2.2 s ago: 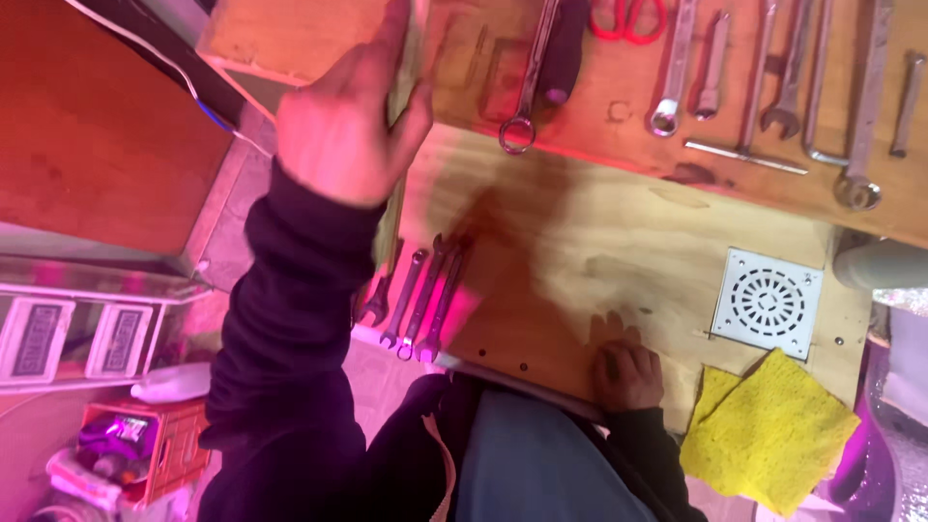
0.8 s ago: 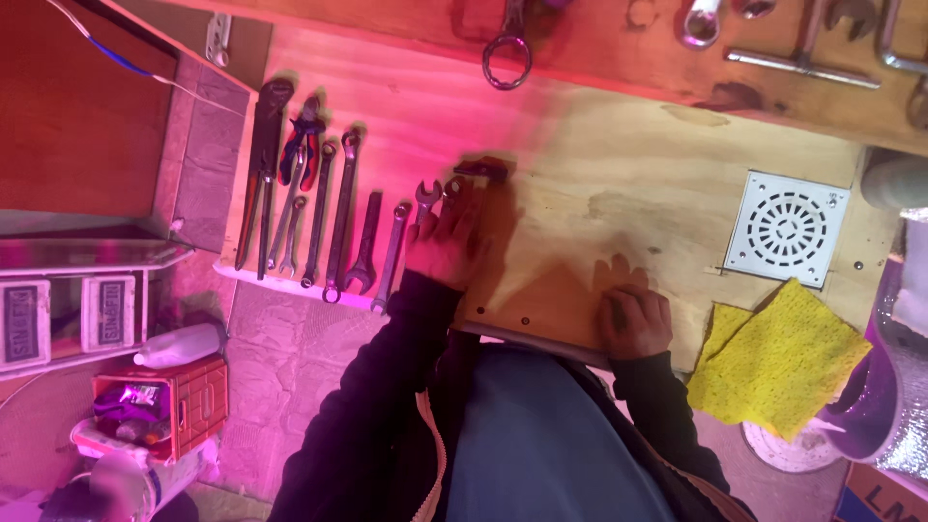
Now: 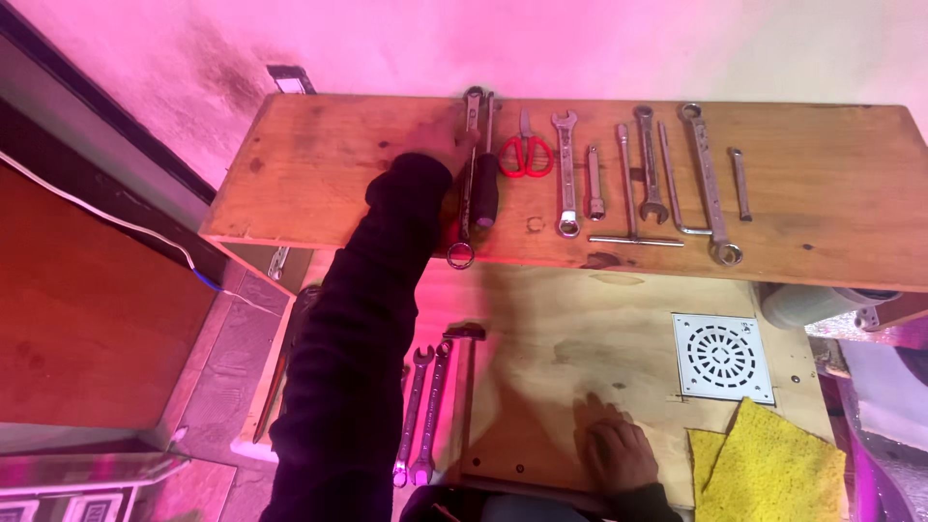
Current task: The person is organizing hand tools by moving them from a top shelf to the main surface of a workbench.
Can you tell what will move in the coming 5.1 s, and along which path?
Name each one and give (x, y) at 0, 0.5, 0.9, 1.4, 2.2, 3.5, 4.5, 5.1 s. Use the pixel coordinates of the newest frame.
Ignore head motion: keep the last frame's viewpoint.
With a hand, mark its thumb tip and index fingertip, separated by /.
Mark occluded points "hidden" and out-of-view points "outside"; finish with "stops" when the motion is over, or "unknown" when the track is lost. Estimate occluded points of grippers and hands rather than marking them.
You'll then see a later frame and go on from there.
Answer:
long double-ring wrench: (467, 174) (457, 178) (401, 290) (471, 385) (487, 373) stops
black-handled screwdriver: (487, 160) (487, 160) (487, 160) hidden hidden (486, 149) (511, 381) (508, 381)
left hand: (476, 130)/(462, 107) (465, 128)/(461, 97) (405, 250)/(390, 204) (475, 367)/(469, 335) (489, 349)/(484, 321) (449, 387)/(440, 359) stops
right hand: (586, 432)/(586, 429) (583, 423)/(588, 426) (589, 426)/(588, 428) (582, 430)/(585, 424) (585, 426)/(587, 419) (461, 193)/(482, 149) (493, 423)/(508, 382) (501, 367)/(507, 336)

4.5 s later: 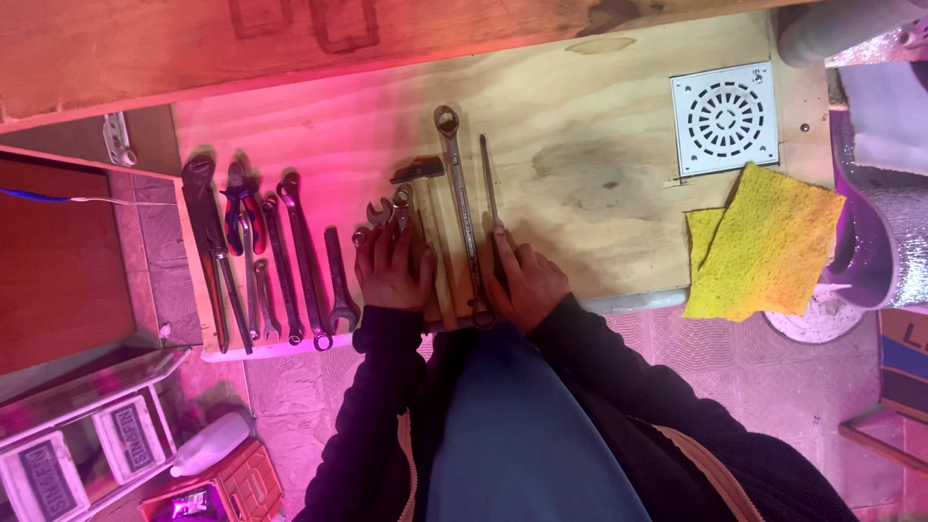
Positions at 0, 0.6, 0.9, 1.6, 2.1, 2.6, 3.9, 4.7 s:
red-handled scissors: outside outside outside outside (532, 220) (538, 254) stops
shiny combination wrench: outside outside outside outside outside hidden outside (579, 220)
right hand: (488, 275)/(495, 229) (490, 226)/(490, 185) (418, 12)/outside outside (513, 267)/(530, 214) (516, 291)/(535, 251) outside (574, 251)/(578, 223)

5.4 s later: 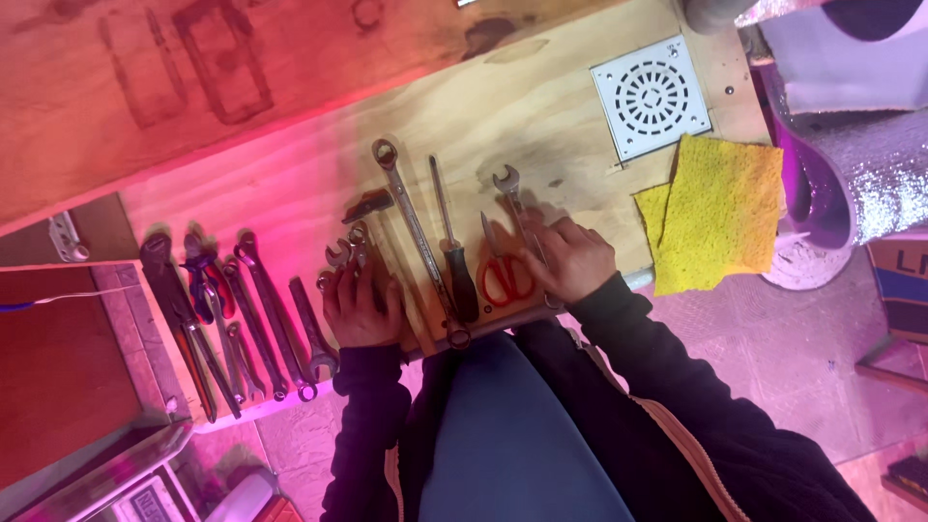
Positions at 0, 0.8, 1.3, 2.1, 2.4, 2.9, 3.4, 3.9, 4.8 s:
short socket extension bar: hidden outside outside (545, 227) stops
T-handle socket wrench: outside outside outside outside outside outside outside outside (580, 214)
right hand: (519, 249)/(530, 228) outside outside (541, 244)/(551, 216) (537, 242)/(548, 211) (550, 39)/(545, 14) outside outside (570, 226)/(587, 226)

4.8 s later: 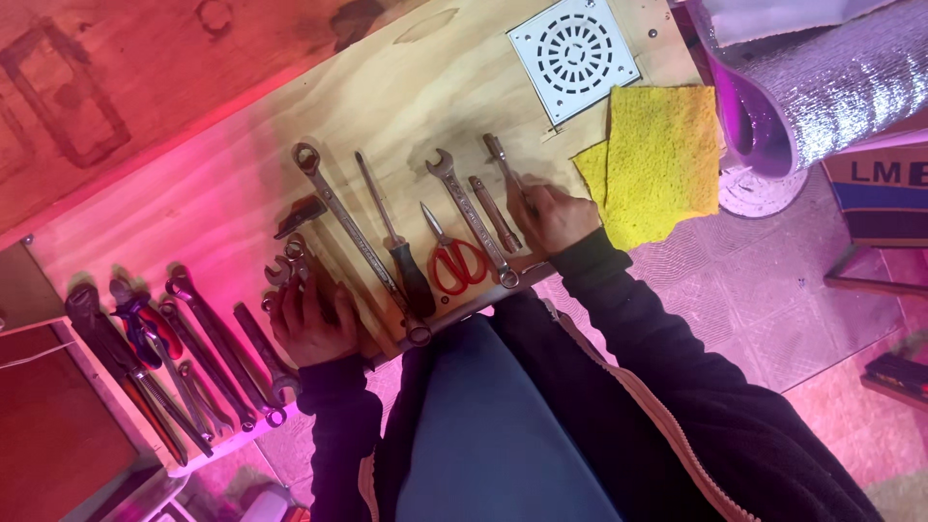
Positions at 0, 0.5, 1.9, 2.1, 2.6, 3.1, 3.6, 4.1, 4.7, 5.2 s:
dark combination wrench: hidden hidden outside outside (537, 159) (531, 169) stops
L-shaped hex key: outside outside outside outside outside outside outside outside outside (547, 115)
right hand: (513, 201)/(531, 199) (505, 194)/(522, 183) outside outside (531, 179)/(536, 154) (519, 181)/(528, 157) (518, 105)/(518, 84) outside outside (542, 143)/(543, 120)

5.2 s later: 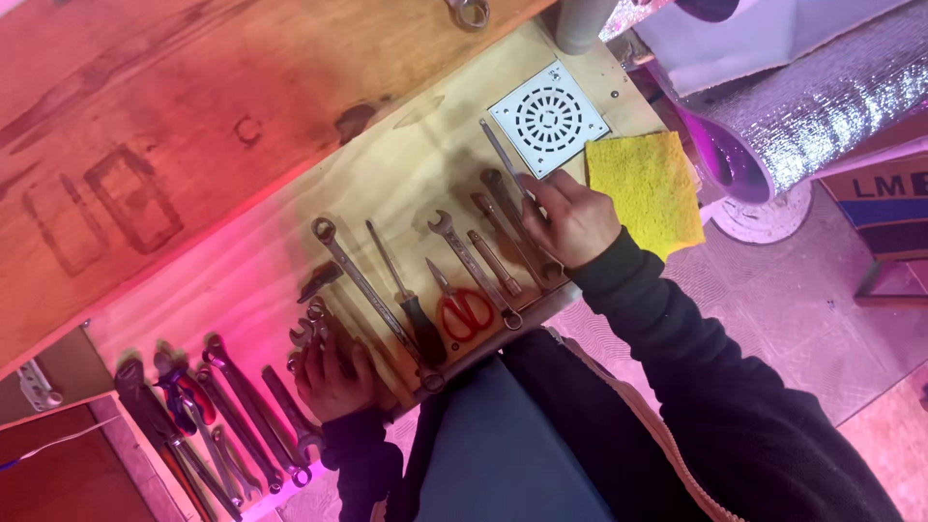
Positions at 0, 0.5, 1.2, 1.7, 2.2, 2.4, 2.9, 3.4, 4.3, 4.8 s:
L-shaped hex key: (518, 180) (533, 213) stops
wide shiny double-ring wrench: (468, 10) (468, 10) (468, 10) outside (494, 27) (557, 128) (541, 203) stops
right hand: (521, 202)/(519, 182) (536, 227)/(539, 219) (459, 69)/(455, 34) outside (486, 15)/outside (555, 150)/(555, 106) (543, 222)/(543, 204) (535, 216)/(538, 193) outside outside

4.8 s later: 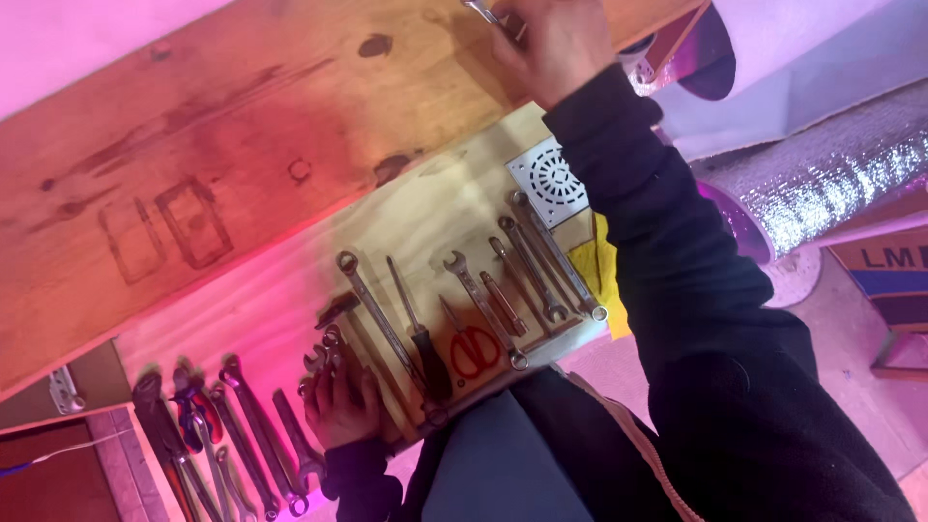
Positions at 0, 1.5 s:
small slim wrench: (496, 19) (556, 238)
right hand: (499, 31)/(503, 35) (700, 244)/(712, 238)

